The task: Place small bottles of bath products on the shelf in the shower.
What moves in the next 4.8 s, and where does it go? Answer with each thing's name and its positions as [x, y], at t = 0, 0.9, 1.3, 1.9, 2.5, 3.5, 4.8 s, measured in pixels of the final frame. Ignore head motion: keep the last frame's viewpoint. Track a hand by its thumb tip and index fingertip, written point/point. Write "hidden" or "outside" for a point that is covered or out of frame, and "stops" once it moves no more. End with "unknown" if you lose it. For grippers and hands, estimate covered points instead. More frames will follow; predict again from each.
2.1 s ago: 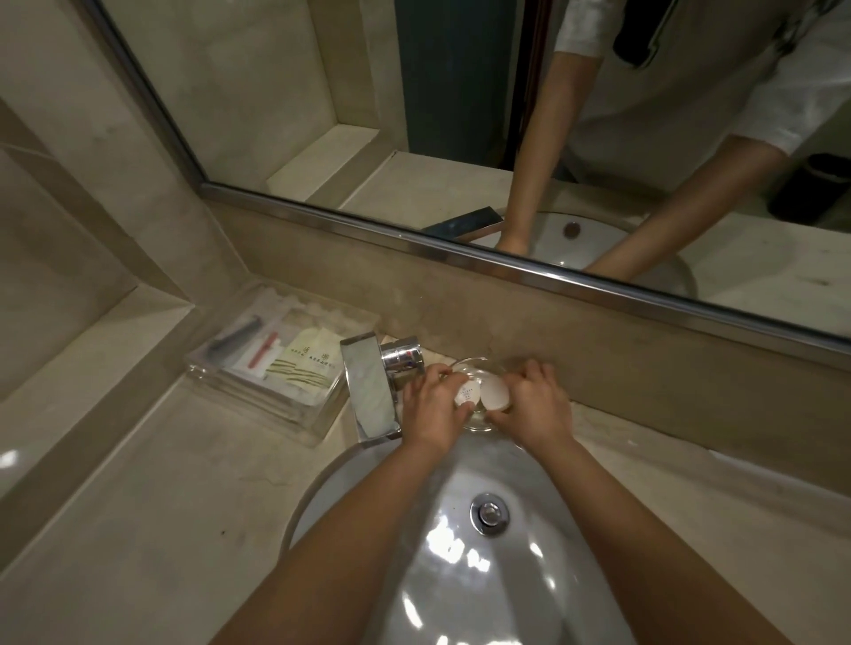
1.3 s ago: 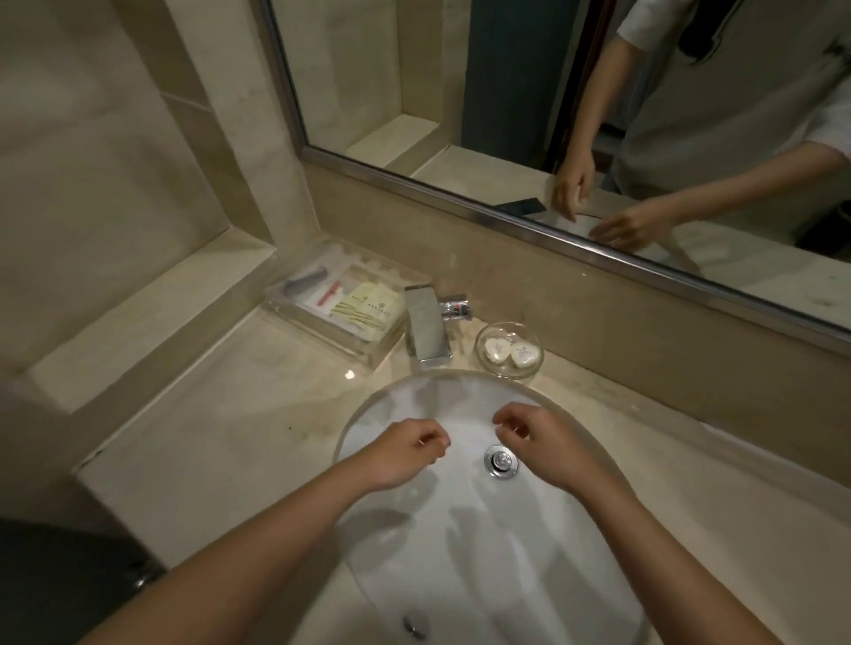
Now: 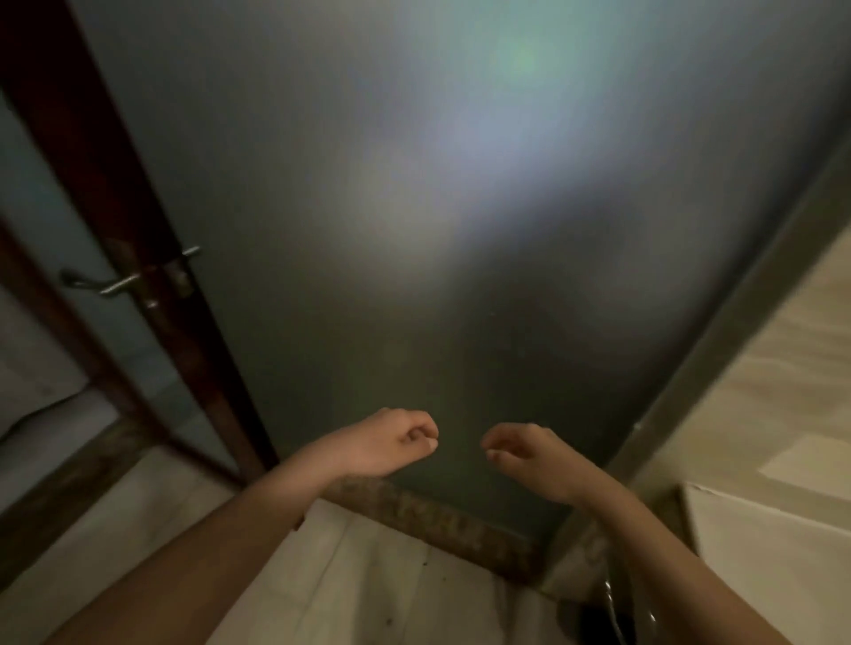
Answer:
left hand: [438, 439]/[441, 435] outside outside outside outside outside outside
right hand: [485, 450]/[476, 448] [57, 423]/[35, 434] outside outside outside outside outside

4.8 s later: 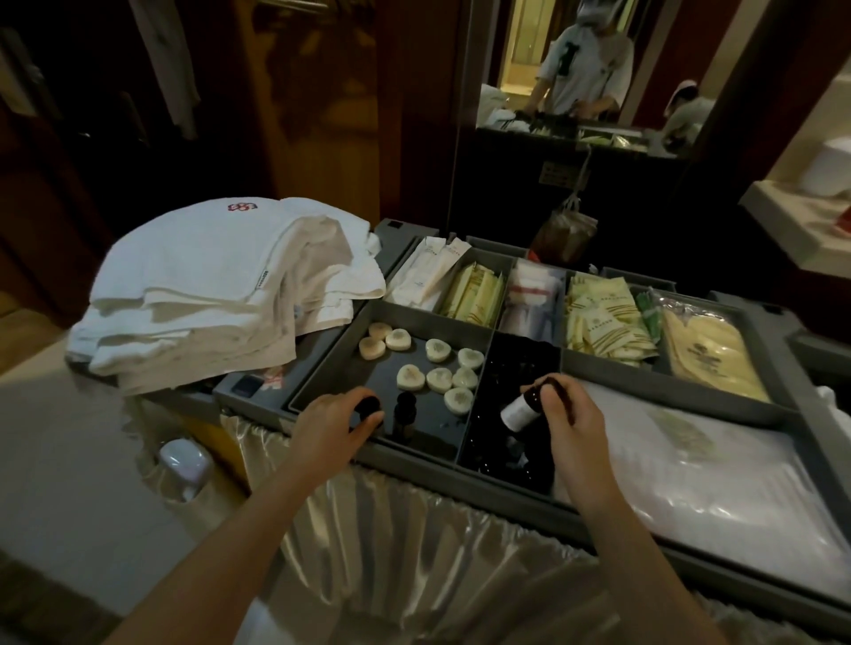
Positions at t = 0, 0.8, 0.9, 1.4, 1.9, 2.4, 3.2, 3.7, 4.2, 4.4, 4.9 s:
small dark bottle with beige label: [367, 412] [290, 439] [245, 467] outside outside hidden hidden hidden hidden hidden hidden
small dark bottle with white label: [527, 408] [448, 412] [403, 417] [72, 563] outside hidden hidden hidden hidden hidden hidden
left hand: [381, 409]/[376, 400] [275, 393]/[301, 393] [221, 418]/[261, 422] outside unknown
right hand: [544, 388]/[532, 381] [436, 367]/[422, 367] [386, 375]/[372, 376] outside outside unknown

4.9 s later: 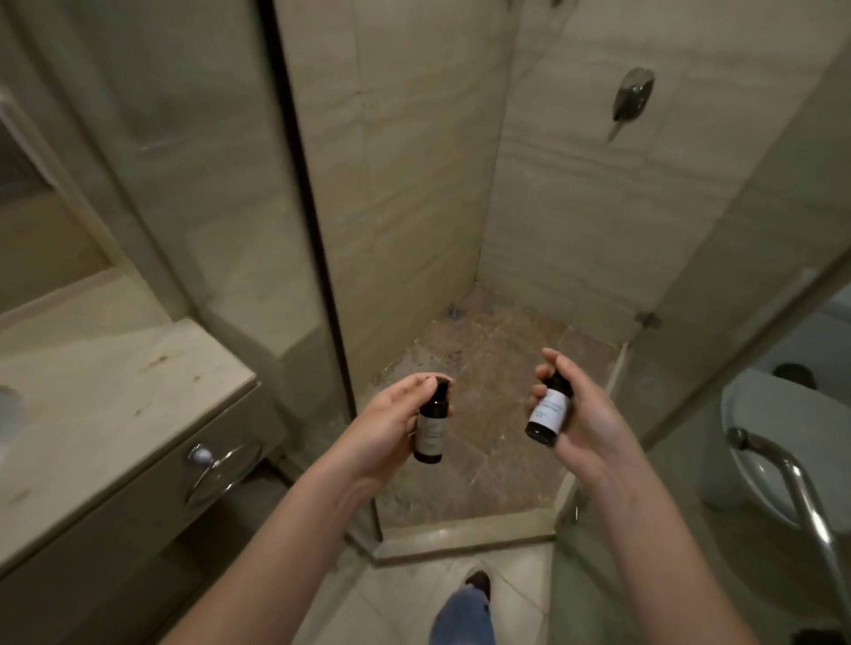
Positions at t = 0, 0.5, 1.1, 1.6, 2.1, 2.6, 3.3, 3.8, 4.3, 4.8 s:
small dark bottle with beige label: [431, 424] [515, 236] [541, 131] [537, 38] outside outside outside outside hidden hidden
small dark bottle with white label: [551, 407] [607, 253] [583, 134] [577, 40] outside outside outside outside hidden hidden
left hand: [435, 381]/[455, 386] [514, 208]/[529, 206] [548, 108]/[555, 108] [542, 18]/[549, 17] outside outside outside outside [486, 0]/[481, 5] [442, 80]/[432, 89]
right hand: [549, 359]/[542, 353] [610, 218]/[604, 211] [587, 104]/[580, 109] [576, 15]/[572, 20] outside outside outside outside outside [442, 72]/[437, 81]

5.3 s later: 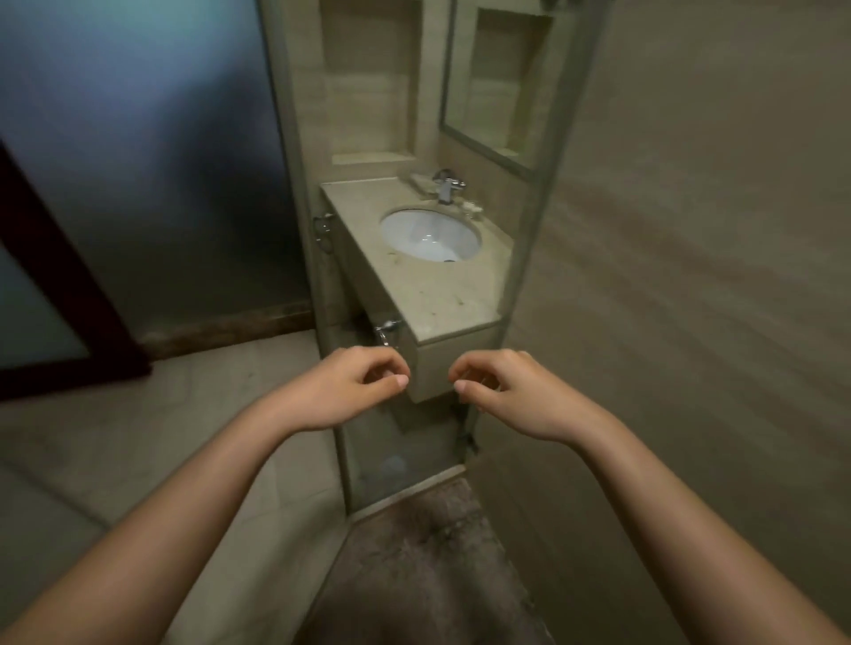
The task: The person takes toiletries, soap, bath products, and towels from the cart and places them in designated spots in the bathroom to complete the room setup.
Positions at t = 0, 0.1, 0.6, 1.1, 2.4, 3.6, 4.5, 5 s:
left hand: [409, 380]/[412, 382] [375, 379]/[376, 385] [262, 359]/[269, 362] [147, 349]/[155, 353] outside outside outside outside
right hand: [454, 382]/[445, 384] [416, 378]/[410, 383] [305, 338]/[295, 351] [197, 322]/[189, 336] [15, 178]/[8, 188] outside outside outside

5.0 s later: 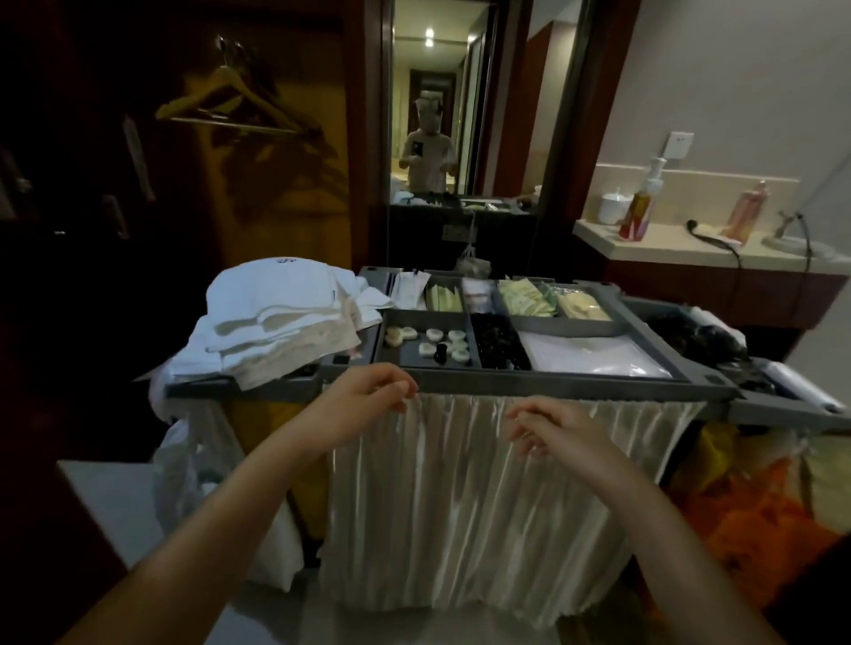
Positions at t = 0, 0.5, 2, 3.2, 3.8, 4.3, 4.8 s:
white towel with red flower logo: [270, 287] [270, 287] [270, 287] [260, 282] [271, 281] [266, 275] [264, 258]
left hand: [407, 382]/[423, 387] [406, 320]/[415, 324] [261, 278]/[252, 266] [220, 285]/[223, 292] [228, 303]/[204, 288] [312, 293]/[296, 261] [228, 228]/[233, 241]
right hand: [519, 414]/[502, 418] [467, 325]/[456, 330] [264, 265]/[262, 260] [268, 270]/[267, 263] [294, 287]/[297, 271] [307, 262]/[313, 252] [268, 275]/[258, 281]

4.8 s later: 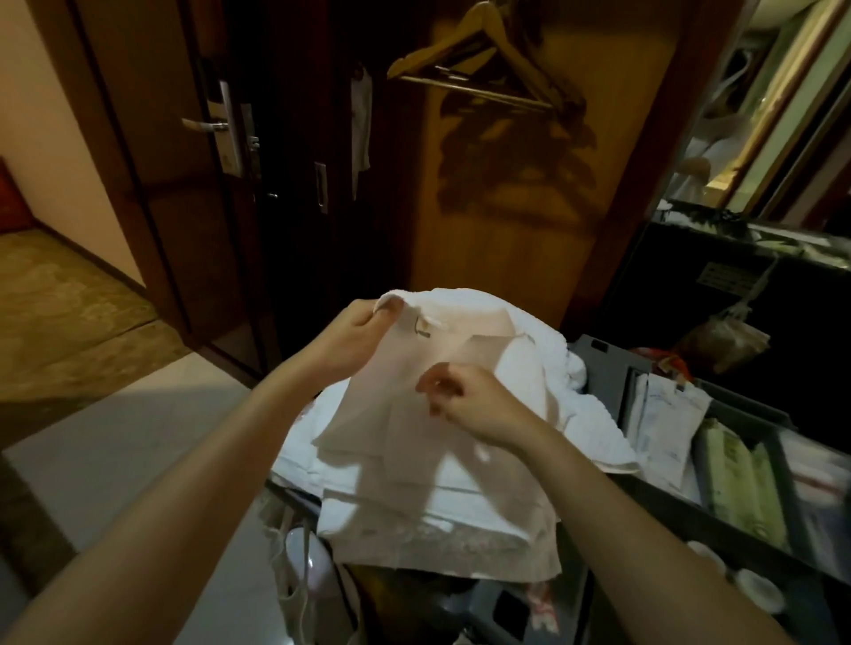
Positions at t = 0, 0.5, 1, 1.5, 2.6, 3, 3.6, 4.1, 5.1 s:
white towel with red flower logo: [439, 352] [433, 338] [441, 340] [423, 307] [435, 320] [437, 343] [440, 365] [449, 365] [447, 379]
left hand: [395, 292]/[394, 323] [418, 269]/[429, 310] [425, 284]/[440, 320] [375, 220]/[392, 266] [408, 241]/[433, 275] [460, 332]/[487, 343] [517, 450]/[517, 424] [523, 431]/[499, 441] [492, 374]/[492, 345]
right hand: [435, 386]/[416, 389] [364, 382]/[372, 397] [374, 387]/[363, 375] [427, 331]/[435, 344] [475, 302]/[463, 297] [503, 320]/[530, 295] [511, 355]/[525, 328] [526, 390]/[521, 364] [539, 288]/[532, 274]

